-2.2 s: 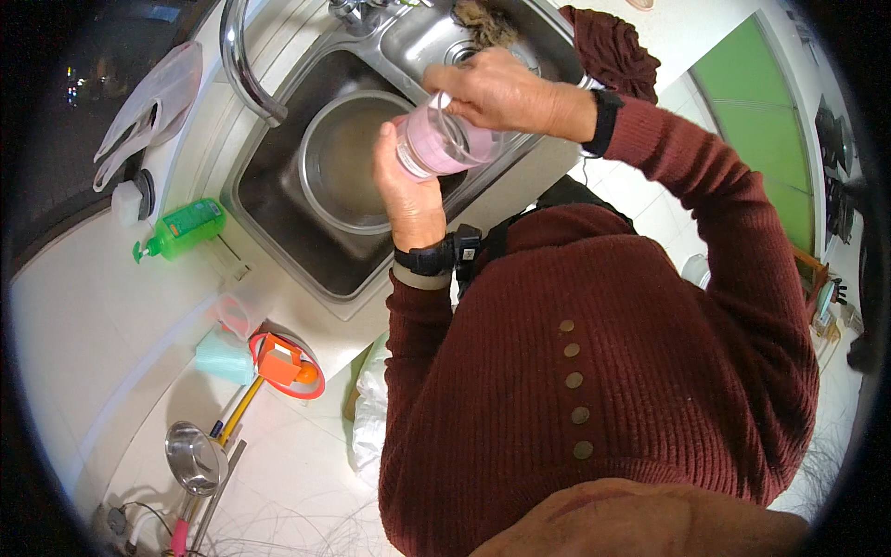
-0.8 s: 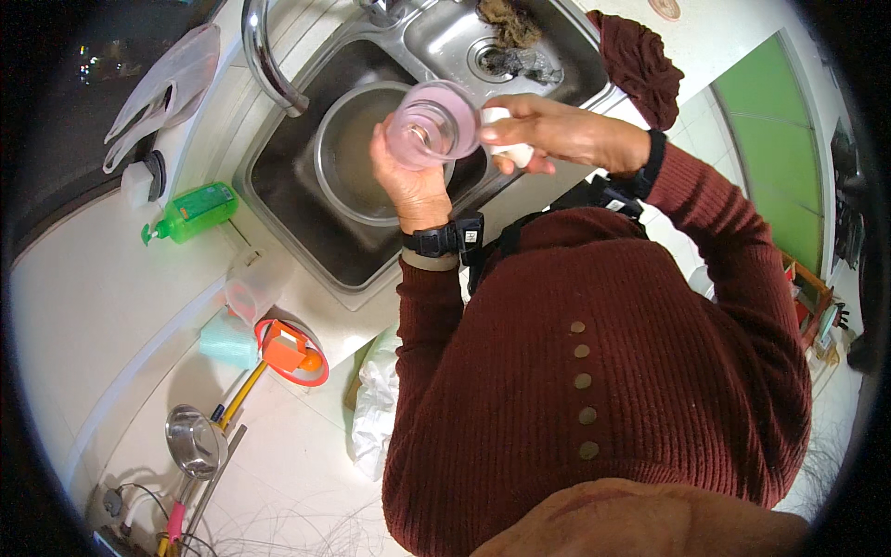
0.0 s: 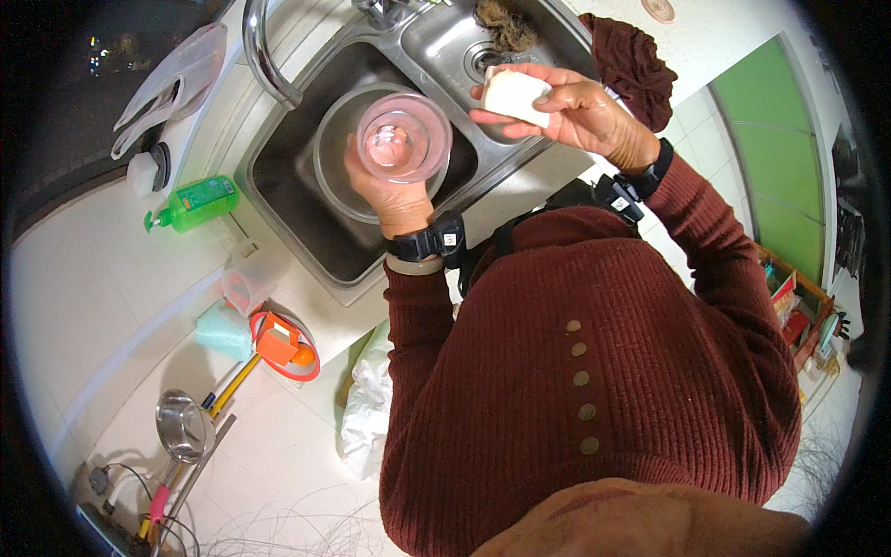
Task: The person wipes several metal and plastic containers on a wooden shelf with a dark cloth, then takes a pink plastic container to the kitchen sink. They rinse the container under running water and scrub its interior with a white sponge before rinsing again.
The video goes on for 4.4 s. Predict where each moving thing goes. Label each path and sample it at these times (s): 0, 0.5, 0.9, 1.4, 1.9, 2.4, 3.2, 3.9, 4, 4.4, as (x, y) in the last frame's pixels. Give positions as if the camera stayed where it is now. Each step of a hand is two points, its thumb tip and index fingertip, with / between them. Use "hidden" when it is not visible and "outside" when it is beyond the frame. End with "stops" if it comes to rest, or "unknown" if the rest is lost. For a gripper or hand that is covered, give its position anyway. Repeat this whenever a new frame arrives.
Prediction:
clear plastic container with pink bands: (401, 139) (352, 145) (353, 131) (355, 129) (312, 179) (299, 183) (417, 150) (410, 141) (398, 132) (386, 131)
white sponge: (517, 96) (481, 47) (459, 7) (462, 12) (472, 56) (459, 93) hidden hidden hidden hidden
left hand: (349, 136)/(371, 115) (325, 160)/(343, 141) (321, 149)/(339, 131) (324, 149)/(343, 123) (285, 190)/(282, 186) (279, 187)/(265, 189) (361, 139)/(369, 131) (363, 131)/(369, 123) (350, 131)/(359, 118) (340, 133)/(345, 114)
right hand: (541, 100)/(488, 73) (489, 45)/(471, 25) outside outside/(452, 1) (471, 52)/(463, 50) (466, 88)/(450, 77) (479, 179)/(419, 176) (438, 141)/(384, 156) (442, 144)/(387, 145) (433, 141)/(392, 150)

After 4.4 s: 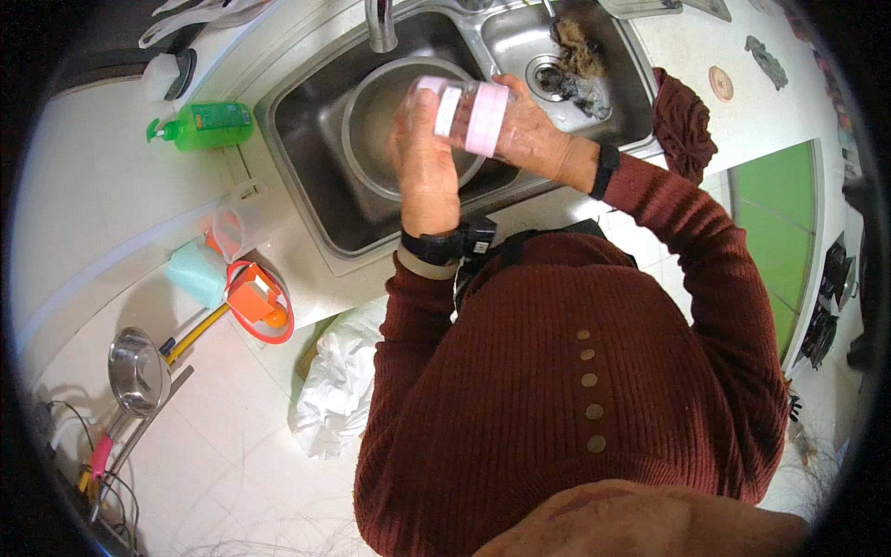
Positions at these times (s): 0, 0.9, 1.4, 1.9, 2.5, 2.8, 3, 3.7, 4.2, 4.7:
clear plastic container with pink bands: (466, 114) (465, 113) (453, 110) (465, 123) (440, 111) (451, 125) (446, 120) (445, 118) (460, 114) (471, 113)
white sponge: hidden hidden hidden hidden (505, 123) (493, 137) (504, 144) (497, 146) (515, 125) (519, 93)
left hand: (421, 98)/(426, 81) (423, 98)/(428, 79) (407, 105)/(416, 79) (418, 106)/(429, 82) (408, 105)/(387, 77) (420, 103)/(408, 90) (415, 102)/(404, 88) (405, 104)/(411, 95) (421, 105)/(426, 88) (466, 117)/(435, 94)
right hand: (492, 138)/(450, 133) (494, 158)/(444, 136) (480, 173)/(447, 144) (491, 171)/(459, 149) (503, 128)/(472, 99) (505, 170)/(466, 154) (513, 156)/(474, 123) (480, 160)/(465, 134) (502, 136)/(488, 114) (502, 90)/(487, 94)

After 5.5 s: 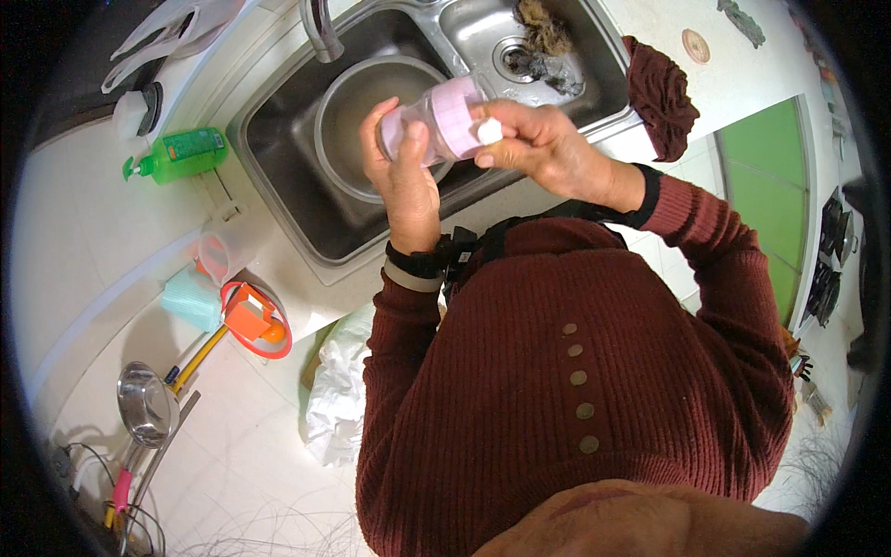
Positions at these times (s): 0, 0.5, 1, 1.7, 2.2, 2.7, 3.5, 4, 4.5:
clear plastic container with pink bands: (439, 121) (445, 128) (451, 138) (465, 123) (462, 126) (464, 135) (424, 130) (444, 127) (442, 124)
white sponge: (487, 132) (514, 53) (480, 99) (484, 143) (477, 138) (497, 127) (526, 111) (514, 145) (497, 133)
left hand: (412, 123)/(397, 103) (389, 122)/(423, 120) (423, 124)/(418, 109) (469, 138)/(410, 95) (477, 134)/(424, 101) (450, 115)/(434, 101) (386, 125)/(380, 109) (414, 117)/(408, 104) (405, 111)/(404, 100)
right hand: (484, 158)/(464, 126) (510, 100)/(482, 50) (468, 125)/(464, 112) (501, 132)/(481, 135) (495, 139)/(466, 124) (508, 175)/(455, 160) (543, 112)/(523, 99) (503, 126)/(480, 111) (499, 176)/(466, 118)

